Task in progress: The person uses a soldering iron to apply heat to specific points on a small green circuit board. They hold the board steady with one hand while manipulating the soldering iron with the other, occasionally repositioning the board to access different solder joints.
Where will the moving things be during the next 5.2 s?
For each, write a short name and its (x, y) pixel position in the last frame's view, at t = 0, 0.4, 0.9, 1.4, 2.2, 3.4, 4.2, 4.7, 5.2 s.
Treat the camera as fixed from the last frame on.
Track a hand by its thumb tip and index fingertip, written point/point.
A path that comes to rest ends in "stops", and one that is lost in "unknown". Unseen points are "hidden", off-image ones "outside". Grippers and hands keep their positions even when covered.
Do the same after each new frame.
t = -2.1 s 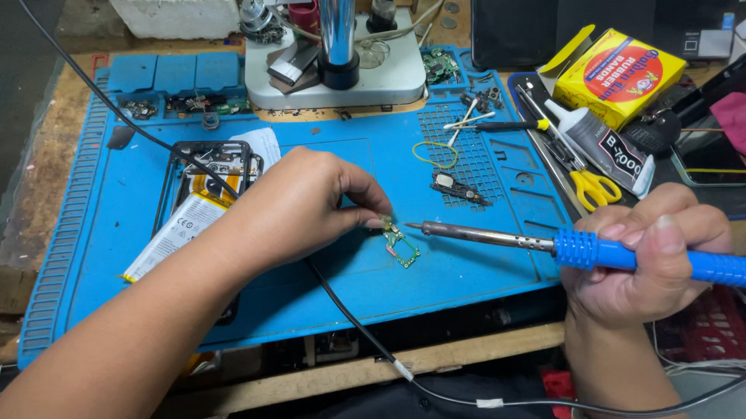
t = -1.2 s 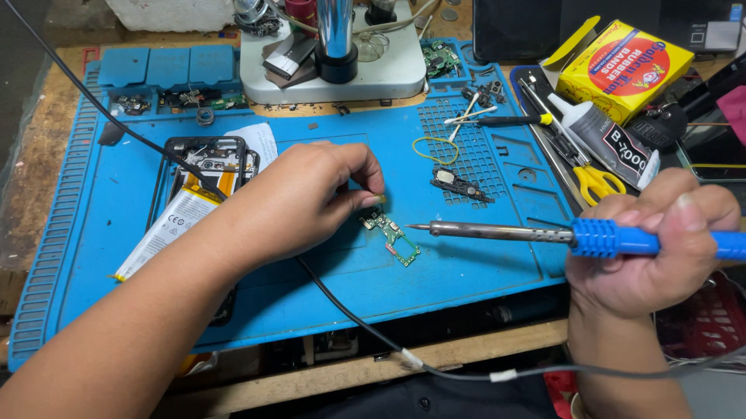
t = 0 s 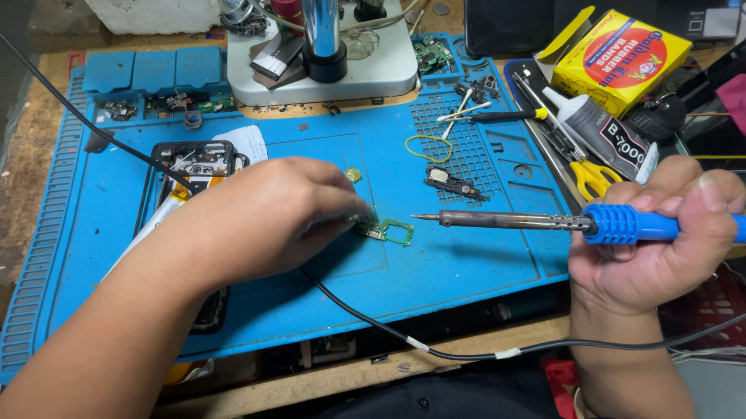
blue-handled soldering iron: (606, 223) (607, 225) (604, 225) (598, 223) (555, 237) (547, 242) stops
small yellow lump of rosin flux: (352, 176) (352, 176) (352, 176) (362, 194) (378, 223) (381, 224) (379, 226) (379, 231) (380, 236)
left hand: (336, 233)/(359, 217) (351, 237)/(361, 217) (359, 237)/(356, 223) (338, 188)/(353, 177) (366, 228)/(365, 219) (369, 225)/(364, 217) (366, 229)/(367, 218) (367, 232)/(368, 220) (368, 235)/(366, 228)
right hand: (704, 190)/(675, 221) (711, 195)/(672, 222) (704, 191)/(665, 224) (697, 192)/(665, 226) (642, 205)/(623, 230) (626, 214)/(619, 236) (622, 212)/(617, 237) (622, 215)/(616, 237) (607, 217)/(602, 241)

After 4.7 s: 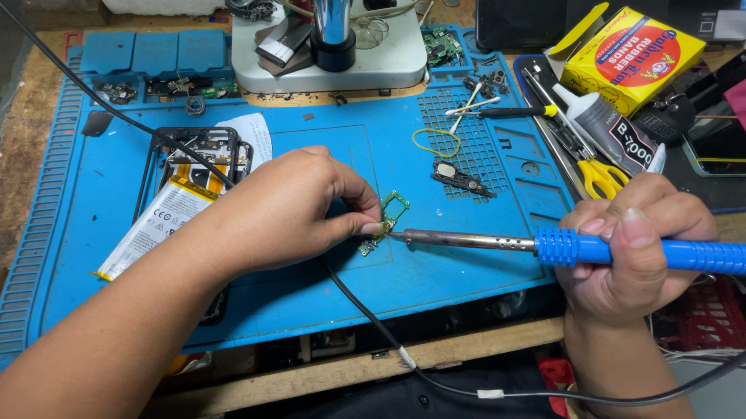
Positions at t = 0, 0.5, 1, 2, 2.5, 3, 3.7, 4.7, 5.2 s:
blue-handled soldering iron: (556, 247) (561, 249) (564, 246) (564, 251) (562, 257) (561, 256) (571, 252) stops
small yellow lump of rosin flux: (385, 228) (386, 234) (391, 220) (391, 226) (386, 229) (387, 232) (380, 225) (332, 105) (351, 78)
left hand: (373, 229)/(374, 216) (374, 232)/(371, 224) (375, 221)/(374, 207) (383, 226)/(384, 212) (370, 225)/(374, 217) (374, 231)/(373, 221) (363, 223)/(365, 217) (323, 105)/(311, 102) (363, 75)/(351, 73)
right hand: (639, 219)/(629, 240) (623, 220)/(616, 245) (625, 217)/(617, 242) (627, 223)/(621, 250) (626, 228)/(617, 255) (622, 231)/(613, 257) (634, 226)/(625, 254) (642, 224)/(630, 250) (648, 221)/(633, 248)

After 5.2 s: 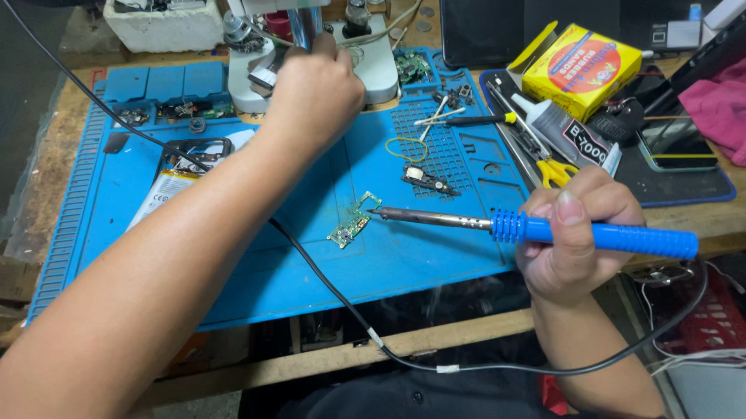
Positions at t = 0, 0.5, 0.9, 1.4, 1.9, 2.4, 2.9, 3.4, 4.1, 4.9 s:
blue-handled soldering iron: (516, 227) (523, 221) (524, 222) (542, 208) (534, 205) (526, 209) (501, 195) (521, 194) (510, 221) (506, 222)
small green circuit board: (354, 220) (354, 220) (359, 222) (345, 210) (343, 211) (351, 199) (351, 206) (348, 216) (351, 225) (353, 223)
small yellow lump of rosin flux: (331, 95) (346, 76) stops
left hand: (343, 94)/(333, 92) (322, 255)/(371, 176) (341, 262)/(367, 191) (336, 244)/(346, 175) (333, 245)/(350, 175) (343, 232)/(345, 160) (344, 246)/(346, 177) (339, 255)/(352, 181) (338, 262)/(354, 193) (344, 256)/(357, 188)
right hand: (570, 197)/(567, 224) (581, 190)/(576, 213) (585, 188)/(577, 213) (603, 188)/(598, 202) (582, 179)/(583, 204) (568, 183)/(567, 208) (534, 175)/(543, 178) (573, 173)/(563, 173) (540, 196)/(558, 218) (532, 199)/(549, 225)

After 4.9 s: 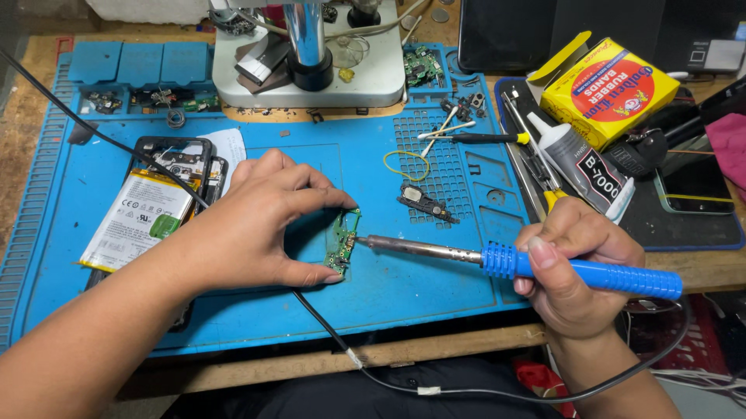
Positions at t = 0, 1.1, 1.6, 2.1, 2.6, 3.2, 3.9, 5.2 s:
right hand: (537, 244)/(550, 271) (537, 252)/(550, 277) (546, 253)/(556, 276) (548, 254)/(558, 277) (539, 250)/(549, 275) (538, 249)/(548, 274) (543, 251)/(552, 274) (538, 254)/(549, 274)

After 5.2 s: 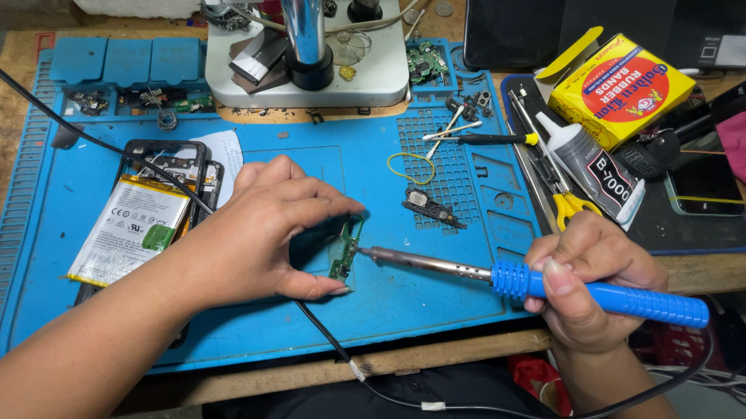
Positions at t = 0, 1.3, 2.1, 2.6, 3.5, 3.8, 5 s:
right hand: (554, 266)/(565, 285) (553, 266)/(564, 286) (558, 267)/(566, 287) (556, 266)/(568, 283) (566, 267)/(575, 275) stops

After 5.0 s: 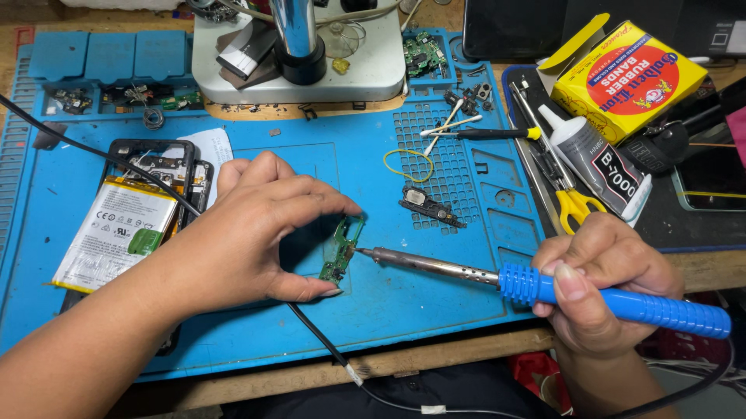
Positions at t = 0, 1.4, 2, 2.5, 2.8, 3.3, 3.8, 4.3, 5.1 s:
blue-handled soldering iron: (525, 285) (523, 285) (520, 284) (517, 288) (515, 291) (516, 290) (531, 290) (597, 281) (505, 342)
left hand: (328, 299)/(354, 218) (328, 299)/(354, 219) (329, 299)/(356, 218) (328, 300)/(354, 218) (327, 300)/(354, 217) (328, 300)/(354, 217) (330, 299)/(352, 217) (342, 309)/(331, 213) (355, 315)/(314, 228)
right hand: (569, 270)/(582, 282) (567, 271)/(582, 284) (563, 271)/(574, 280) (559, 275)/(572, 285) (557, 277)/(570, 288) (556, 278)/(571, 288) (580, 281)/(593, 287) (677, 314)/(641, 293) (519, 354)/(547, 355)

